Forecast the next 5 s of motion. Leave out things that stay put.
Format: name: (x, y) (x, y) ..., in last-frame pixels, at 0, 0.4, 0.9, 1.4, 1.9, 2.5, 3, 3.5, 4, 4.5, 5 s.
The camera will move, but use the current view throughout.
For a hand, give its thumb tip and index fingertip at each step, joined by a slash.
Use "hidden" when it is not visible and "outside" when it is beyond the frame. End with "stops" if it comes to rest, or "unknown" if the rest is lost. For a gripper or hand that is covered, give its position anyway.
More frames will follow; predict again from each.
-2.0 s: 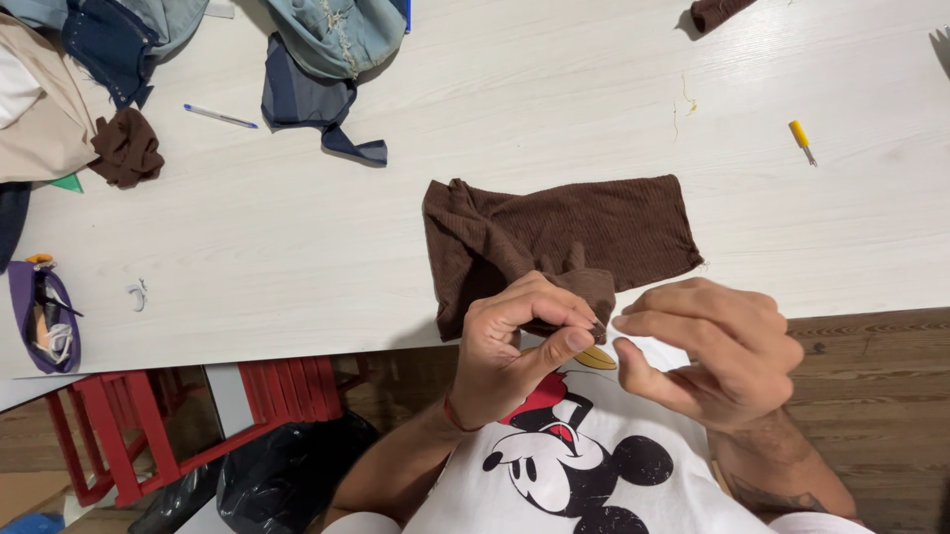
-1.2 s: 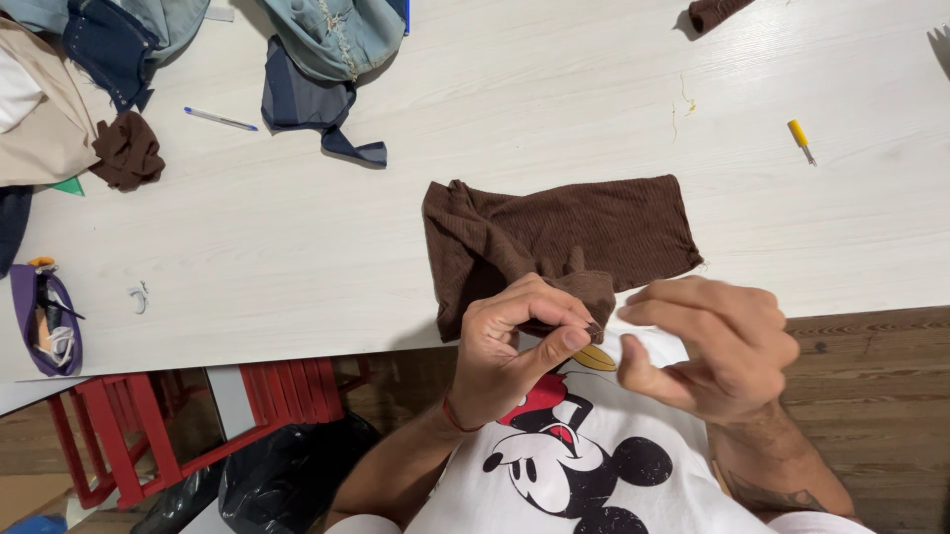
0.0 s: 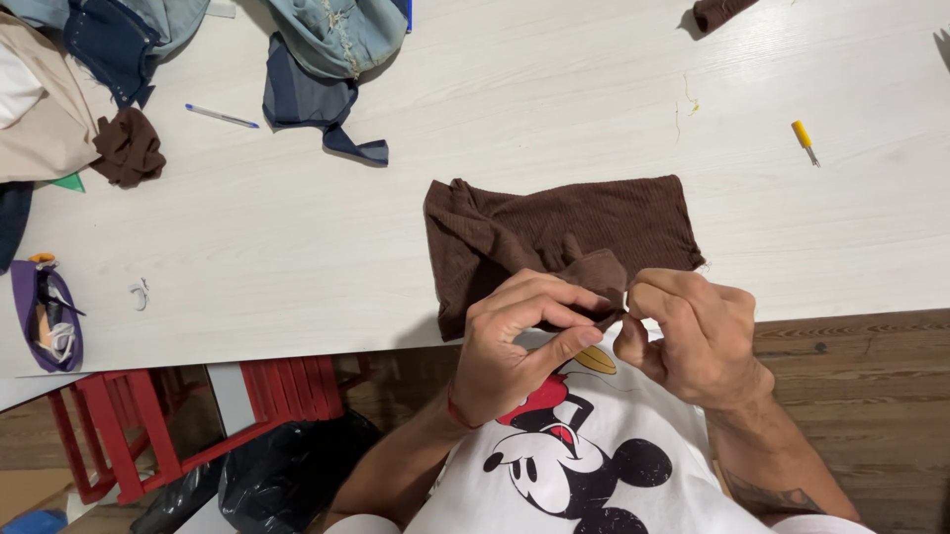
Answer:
left hand: (602, 330)/(591, 329) (574, 327)/(569, 338) (577, 326)/(581, 331) (583, 333)/(593, 320) (575, 301)/(581, 301) (469, 271)/(494, 265) (483, 276)/(503, 275) (556, 284)/(568, 281) (585, 274)/(576, 221) (503, 256)/(514, 253) (478, 261)/(496, 263)
right hand: (624, 305)/(634, 304) (688, 281)/(685, 280) (597, 328)/(605, 325) (614, 326)/(608, 322) (658, 287)/(647, 301) (734, 219)/(734, 208) (728, 123)/(732, 79) (682, 203)/(686, 141) (609, 255)/(616, 234) (614, 260)/(609, 262) (631, 289)/(622, 276)

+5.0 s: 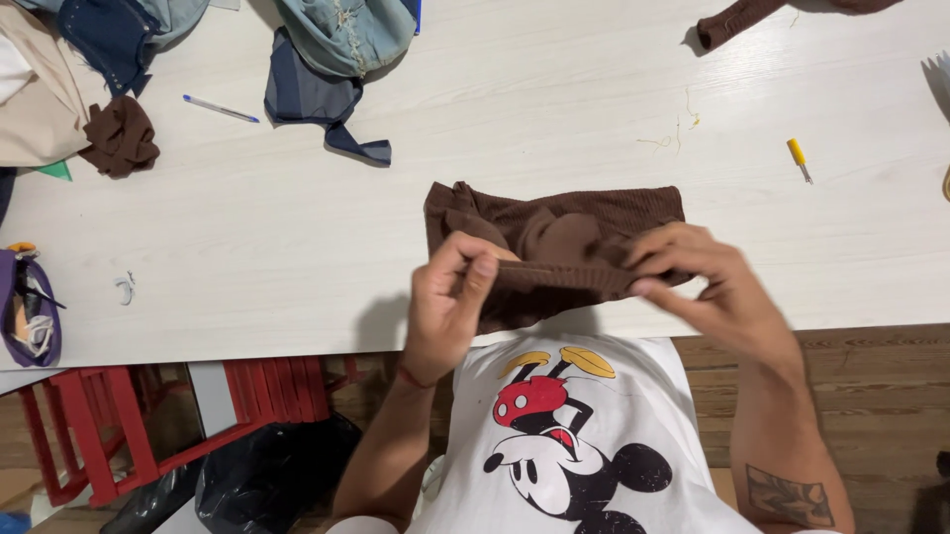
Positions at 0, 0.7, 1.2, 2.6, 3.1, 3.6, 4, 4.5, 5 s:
left hand: (492, 260)/(508, 263) (568, 326)/(570, 318) (561, 327)/(564, 335) (574, 348)/(579, 350) (593, 335)/(584, 336) (593, 336)/(587, 332) (599, 328)/(587, 322) (566, 317)/(560, 315) (564, 315)/(553, 312)
right hand: (637, 294)/(629, 280) (577, 338)/(580, 328) (572, 347)/(578, 292) (601, 328)/(608, 339) (642, 324)/(646, 326) (607, 327)/(602, 329) (626, 310)/(615, 325) (580, 319)/(579, 285) (634, 284)/(618, 297)

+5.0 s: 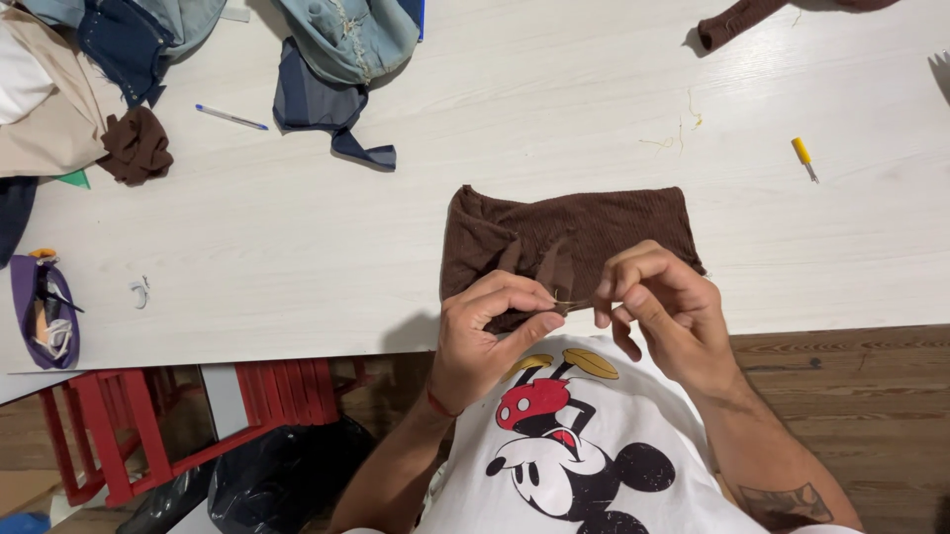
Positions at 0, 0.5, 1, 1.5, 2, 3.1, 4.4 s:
left hand: (562, 315)/(552, 312) (565, 318)/(561, 312) (565, 318)/(558, 324) (542, 312)/(545, 314) (531, 315)/(551, 317) (531, 306)/(547, 311) (556, 344)/(557, 354)
right hand: (632, 284)/(616, 297) (577, 309)/(576, 310) (587, 301)/(584, 295) (663, 260)/(641, 288) (566, 306)/(563, 299) (574, 328)/(569, 332) (599, 369)/(621, 357)

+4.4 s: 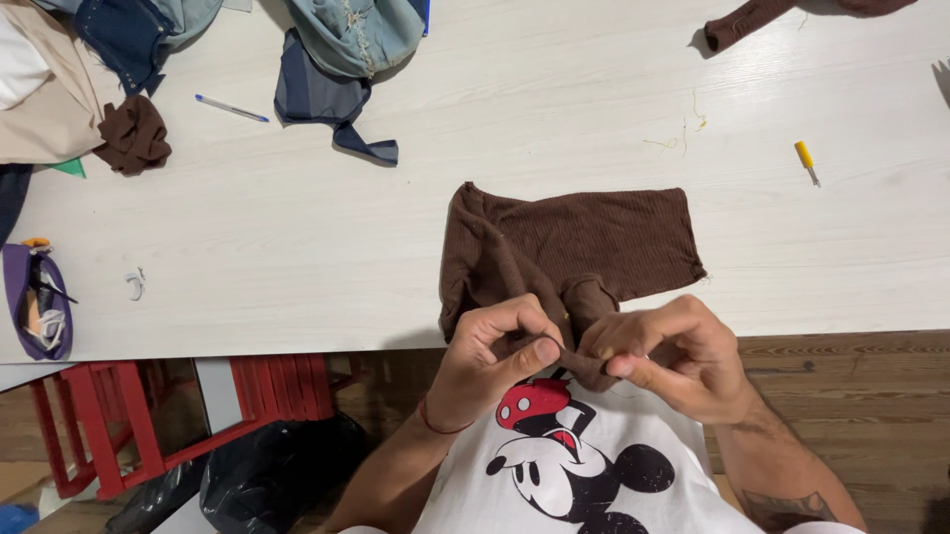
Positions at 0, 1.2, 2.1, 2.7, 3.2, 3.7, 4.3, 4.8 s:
left hand: (562, 342)/(562, 353) (584, 367)/(574, 367) (587, 349)/(568, 342) (547, 328)/(548, 325) (555, 329)/(556, 322) (581, 332)/(583, 320) (588, 340)/(590, 326) (588, 334)/(594, 317)
right hand: (605, 368)/(629, 357) (599, 360)/(597, 348) (672, 312)/(657, 327) (738, 129)/(734, 140) (717, 133)/(730, 134) (747, 136)/(758, 117) (724, 182)/(805, 71) (662, 318)/(617, 226)

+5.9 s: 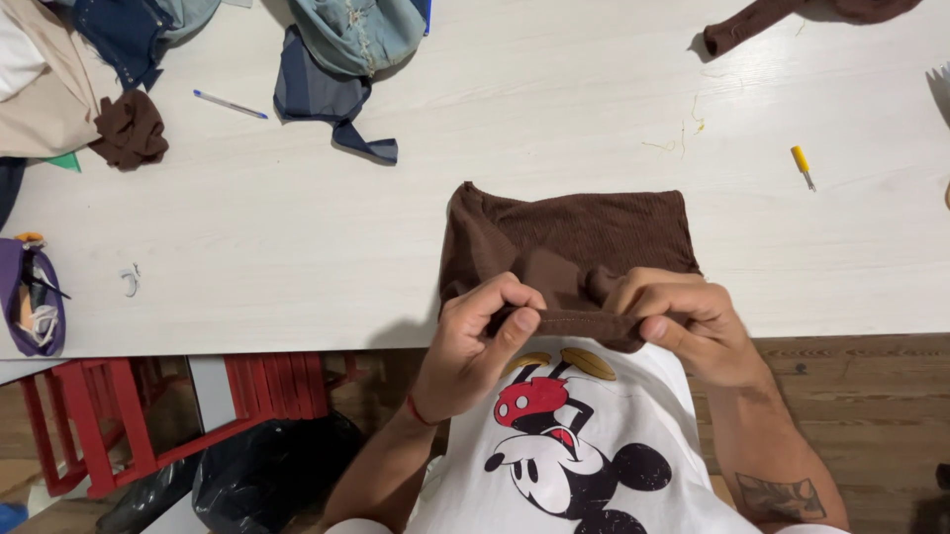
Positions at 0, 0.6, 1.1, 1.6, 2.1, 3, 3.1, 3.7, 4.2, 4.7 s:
brown ribbed fabric piece: (561, 258) (560, 260) (559, 263) (563, 261) (567, 258) (579, 256) (580, 256) (579, 257) (585, 257) (577, 257)
left hand: (534, 309)/(547, 313) (556, 340)/(554, 344) (591, 382)/(583, 363) (587, 371)/(574, 362) (606, 387)/(592, 376) (608, 387)/(599, 380) (608, 387)/(600, 378) (601, 381)/(591, 371) (605, 382)/(598, 371) (597, 377)/(581, 373)
right hand: (640, 317)/(639, 348) (610, 362)/(612, 374) (615, 376)/(617, 388) (620, 379)/(629, 374) (612, 365)/(619, 360) (622, 376)/(634, 367) (620, 381)/(631, 369) (668, 344)/(674, 349) (621, 372)/(631, 360) (706, 306)/(700, 316)

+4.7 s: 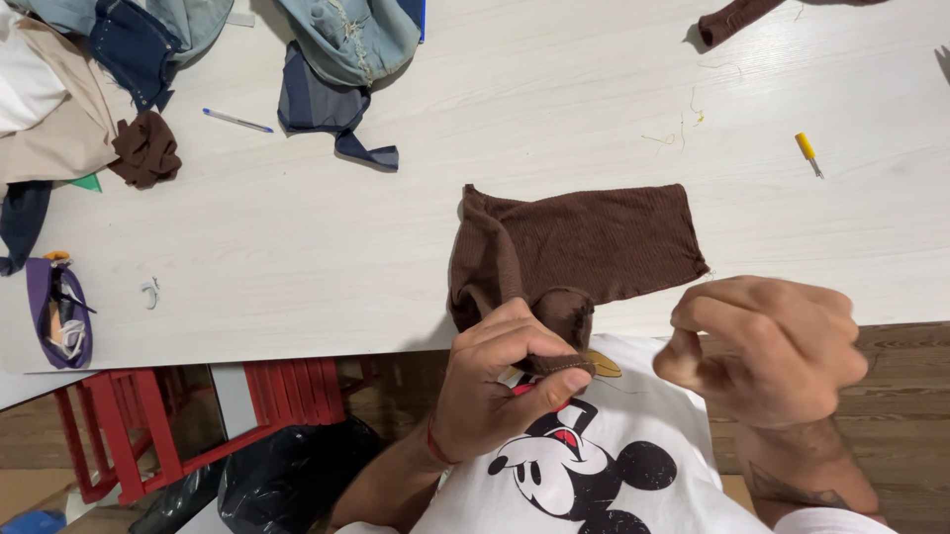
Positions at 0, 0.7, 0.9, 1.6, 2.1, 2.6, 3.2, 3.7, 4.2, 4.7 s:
left hand: (587, 374)/(572, 370) (588, 376)/(572, 364) (590, 379)/(571, 369) (587, 375)/(572, 363) (583, 364)/(569, 358) (575, 362)/(568, 353) (558, 350)/(557, 341) (590, 384)/(582, 366) (579, 374)/(579, 368) (591, 378)/(575, 373)
right hand: (694, 300)/(689, 310) (628, 322)/(616, 344) (628, 311)/(643, 321) (608, 357)/(604, 355) (646, 327)/(639, 335) (679, 160)/(720, 83) (630, 361)/(633, 363) (619, 366)/(610, 368) (594, 377)/(613, 364) (610, 348)/(611, 355)

